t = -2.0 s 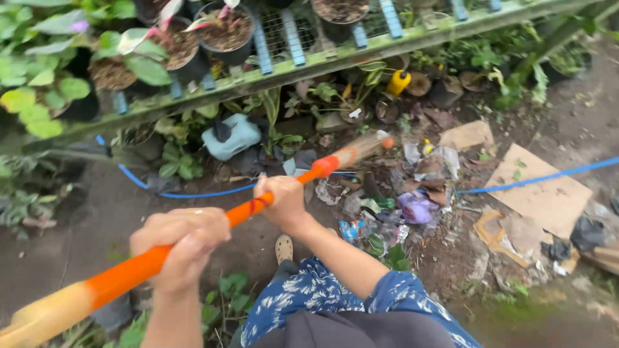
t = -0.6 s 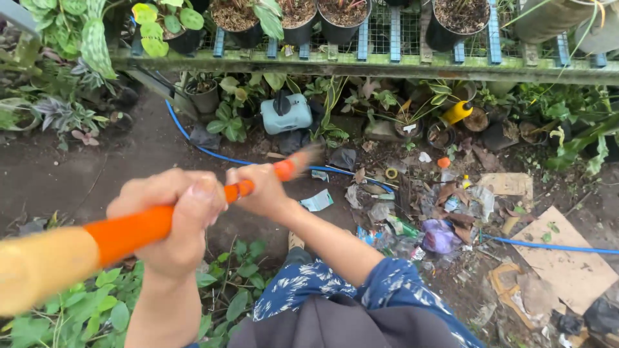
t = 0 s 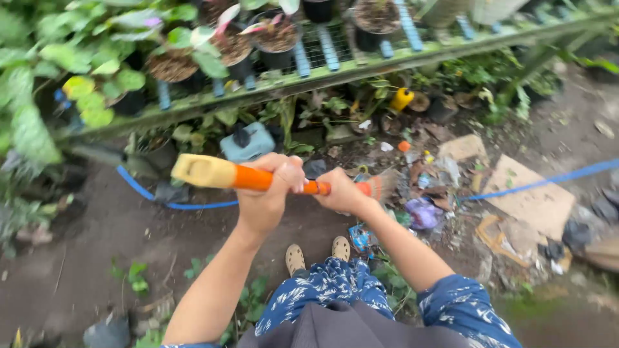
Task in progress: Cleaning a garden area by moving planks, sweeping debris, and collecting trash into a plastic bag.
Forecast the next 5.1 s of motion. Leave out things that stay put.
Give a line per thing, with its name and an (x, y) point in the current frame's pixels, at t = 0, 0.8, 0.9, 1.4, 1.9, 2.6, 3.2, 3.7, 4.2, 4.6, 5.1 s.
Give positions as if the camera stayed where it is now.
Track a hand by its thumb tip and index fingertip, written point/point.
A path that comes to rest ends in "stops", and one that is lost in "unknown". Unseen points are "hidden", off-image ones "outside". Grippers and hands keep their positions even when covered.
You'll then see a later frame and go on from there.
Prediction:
orange-handled stick broom: (311, 188) (523, 230) (533, 249) outside outside outside outside outside outside stops
left hand: (296, 166)/(296, 181) outside outside outside outside outside outside outside outside outside outside
right hand: (313, 192)/(325, 195) (490, 234)/(495, 240) (504, 259)/(505, 265) outside outside outside outside outside outside outside outside

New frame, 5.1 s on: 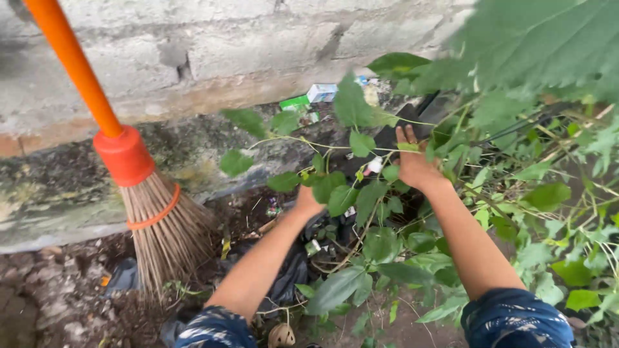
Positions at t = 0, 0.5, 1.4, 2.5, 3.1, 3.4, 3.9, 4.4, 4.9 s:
orange-handled stick broom: (73, 58) (73, 58) (89, 22) outside outside hidden (65, 135) outside (24, 99)
black plastic seedling tray: (369, 162) (342, 185) outside stops
left hand: (334, 192)/(335, 182) (292, 209)/(294, 203) (149, 161)/(145, 159) (187, 45)/(177, 52) unknown
right hand: (395, 163)/(398, 130) (387, 190)/(369, 179) (417, 212)/(414, 199) (317, 240)/(321, 216) outside outside (230, 97)/(236, 97) (209, 114)/(222, 124) (281, 75)/(283, 75)

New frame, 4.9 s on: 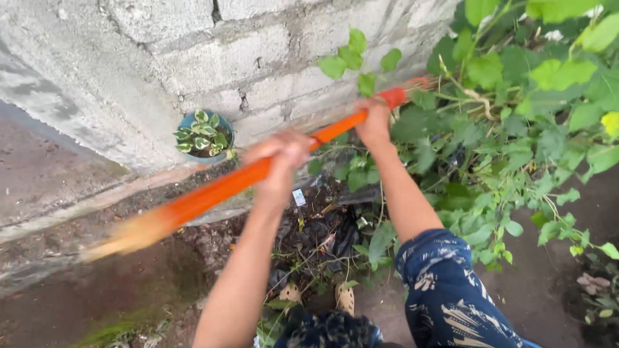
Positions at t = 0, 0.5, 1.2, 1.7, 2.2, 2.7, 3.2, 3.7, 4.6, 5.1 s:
orange-handled stick broom: (324, 135) (286, 140) (302, 172) (263, 168) (286, 163) (256, 167) (253, 193) (286, 198) (253, 242) (241, 257)
left hand: (301, 153)/(300, 169) (223, 142)/(225, 165) (271, 178)/(275, 187) (195, 196)/(192, 218) (244, 183)/(249, 188) (187, 191)/(186, 212) (194, 206)/(193, 223) (252, 205)/(256, 212) (233, 245)/(236, 255) (226, 274)/(228, 280)
right hand: (353, 112)/(354, 112) (328, 126)/(330, 128) (317, 155)/(322, 155) (294, 153)/(295, 155) (310, 141)/(313, 143) (288, 146)/(289, 145) (278, 175)/(280, 173) (299, 185)/(303, 188) (258, 217)/(268, 226) (252, 235)/(261, 240)

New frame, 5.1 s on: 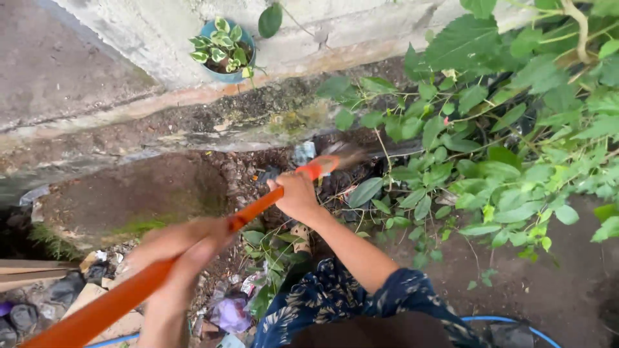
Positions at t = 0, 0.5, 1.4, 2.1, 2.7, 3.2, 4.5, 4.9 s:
orange-handled stick broom: (253, 210) (258, 233) (263, 284) (290, 257) (290, 307) (281, 315) (301, 323) outside
left hand: (224, 233)/(226, 238) (261, 264)/(256, 274) outside (285, 333)/(286, 330) outside outside outside outside
right hand: (273, 186)/(282, 194) (262, 215)/(274, 217) (297, 238)/(299, 226) (282, 216)/(293, 213) (285, 253)/(285, 254) (264, 261)/(268, 260) (277, 274)/(278, 269) (269, 286)/(272, 281)

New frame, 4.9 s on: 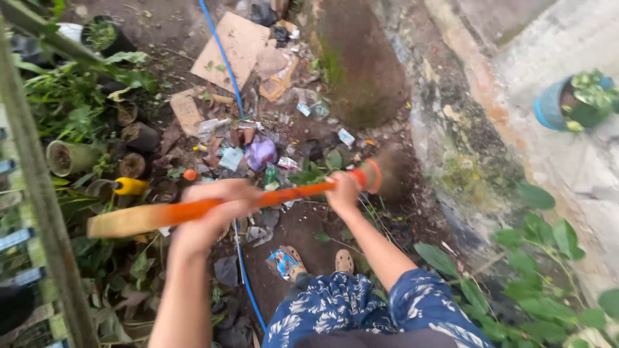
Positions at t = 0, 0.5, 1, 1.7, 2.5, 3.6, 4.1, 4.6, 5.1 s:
orange-handled stick broom: (298, 192) (241, 160) (240, 150) (263, 155) (275, 153) (243, 131) (209, 159) (203, 172) (211, 158)
left hand: (237, 214)/(240, 218) (173, 149)/(171, 168) (173, 139)/(172, 157) (213, 125)/(220, 137) (247, 148)/(250, 152) (223, 129)/(222, 140) (185, 147)/(188, 149) (173, 170)/(170, 180) (172, 162)/(170, 169)
right hand: (321, 178)/(326, 181) (280, 160)/(289, 165) (271, 143)/(282, 150) (300, 166)/(302, 166) (288, 154)/(295, 156) (256, 130)/(264, 128) (221, 157)/(234, 158) (215, 171)/(230, 168) (223, 153)/(233, 152)

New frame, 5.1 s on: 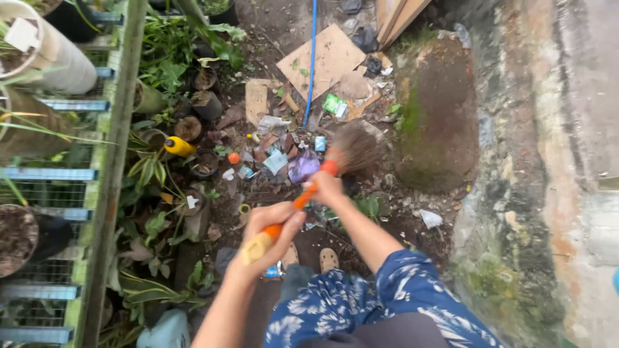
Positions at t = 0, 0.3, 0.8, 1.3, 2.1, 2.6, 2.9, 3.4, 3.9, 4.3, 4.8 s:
orange-handled stick broom: (306, 196) (250, 167) (277, 123) (297, 131) (261, 124) (273, 44) outside outside outside outside outside
left hand: (293, 214)/(287, 218) (179, 197)/(179, 203) (287, 129)/(274, 133) (315, 115)/(309, 118) (244, 89)/(251, 112) outside outside outside outside outside outside
right hand: (305, 181)/(314, 183) (267, 151)/(284, 158) (271, 114)/(283, 121) (283, 137)/(295, 141) (266, 132)/(269, 129) (272, 66)/(277, 71) outside outside outside outside outside

